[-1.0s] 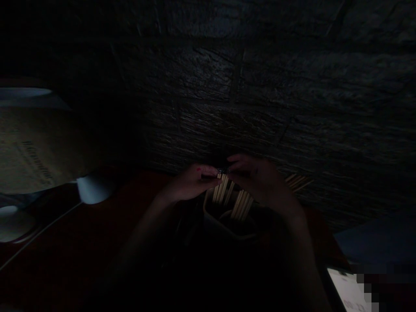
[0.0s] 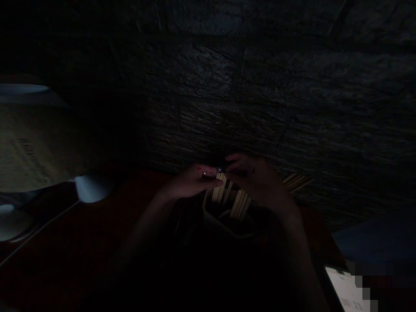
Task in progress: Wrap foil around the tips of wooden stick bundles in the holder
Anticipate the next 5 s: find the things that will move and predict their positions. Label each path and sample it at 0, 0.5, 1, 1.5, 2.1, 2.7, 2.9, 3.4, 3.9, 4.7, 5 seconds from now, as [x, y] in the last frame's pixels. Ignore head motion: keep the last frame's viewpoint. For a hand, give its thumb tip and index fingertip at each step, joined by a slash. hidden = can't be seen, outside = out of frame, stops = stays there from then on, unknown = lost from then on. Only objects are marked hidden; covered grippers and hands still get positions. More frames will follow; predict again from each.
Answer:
right hand: [228, 173]/[223, 161] [229, 174]/[223, 162] [235, 175]/[230, 162] [237, 175]/[228, 164] [233, 177]/[228, 164] [232, 176]/[226, 166] [232, 176]/[226, 165] [230, 178]/[225, 167] stops

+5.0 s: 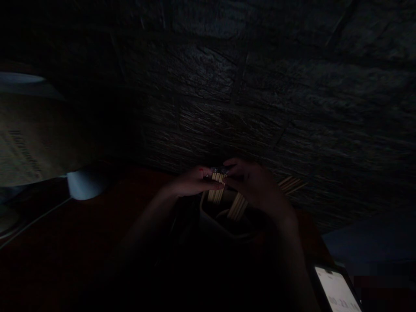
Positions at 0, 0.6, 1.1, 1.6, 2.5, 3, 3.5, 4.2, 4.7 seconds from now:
left hand: [223, 188]/[226, 186] [224, 187]/[229, 181] [221, 185]/[226, 179] [219, 184]/[225, 178] [216, 176]/[218, 168] [217, 173]/[218, 166] [219, 171]/[219, 166] [220, 173]/[221, 169] [223, 180]/[224, 170]

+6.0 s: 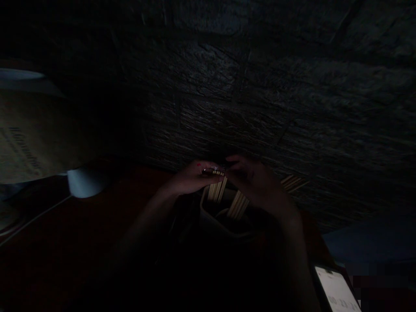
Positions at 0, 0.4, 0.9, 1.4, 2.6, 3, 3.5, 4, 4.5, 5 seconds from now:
left hand: [224, 179]/[228, 175] [224, 182]/[228, 176] [224, 184]/[230, 176] [224, 185]/[230, 179] [218, 184]/[222, 173] stops
right hand: [228, 173]/[224, 161] [226, 178]/[222, 165] [227, 178]/[220, 165] [227, 179]/[220, 166] [225, 178]/[223, 162] [226, 179]/[223, 164] [236, 178]/[234, 171] [231, 182]/[227, 183] [230, 168]/[230, 147] [229, 177]/[227, 167]

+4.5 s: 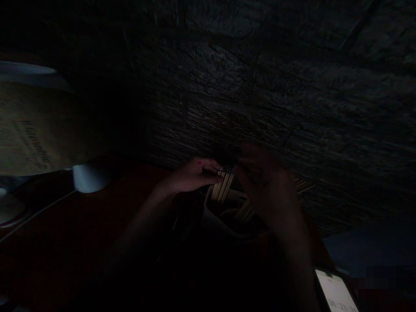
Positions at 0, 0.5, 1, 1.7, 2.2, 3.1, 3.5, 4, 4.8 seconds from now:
left hand: [223, 180]/[225, 173] [223, 181]/[226, 176] [225, 180]/[226, 182] [226, 181]/[232, 180] [226, 187]/[233, 183] [227, 187]/[234, 181] [228, 186]/[235, 180] [231, 187]/[237, 179] [231, 188]/[236, 187]
right hand: [236, 168]/[236, 148] [234, 177]/[231, 167] [232, 178]/[228, 182] [225, 180]/[224, 174] [230, 182]/[226, 180] [236, 185]/[230, 182] [238, 183]/[230, 179] [232, 181]/[231, 178] [234, 180]/[230, 177]

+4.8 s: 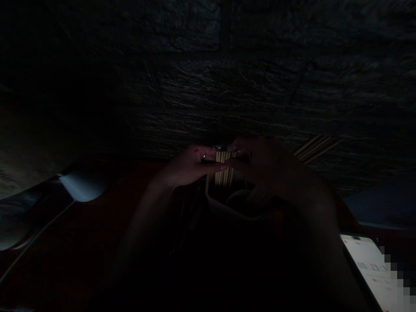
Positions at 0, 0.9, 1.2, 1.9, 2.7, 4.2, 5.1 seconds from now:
right hand: [233, 158]/[229, 156] [233, 159]/[231, 154] [232, 159]/[231, 155] [239, 162]/[232, 151] [239, 160]/[229, 144] [233, 161]/[227, 156] [230, 161]/[228, 159]

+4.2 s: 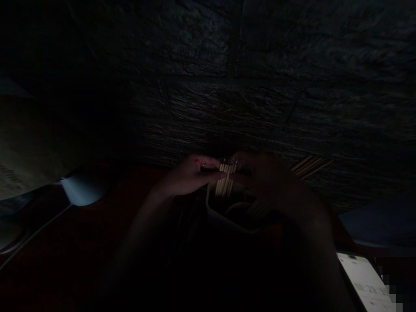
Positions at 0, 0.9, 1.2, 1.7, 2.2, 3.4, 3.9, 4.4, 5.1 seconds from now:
right hand: [234, 174]/[228, 169] [231, 174]/[229, 171] [230, 175]/[228, 171] [230, 175]/[228, 171] [230, 173]/[226, 168] [231, 175]/[226, 162] [231, 173]/[226, 158] stops

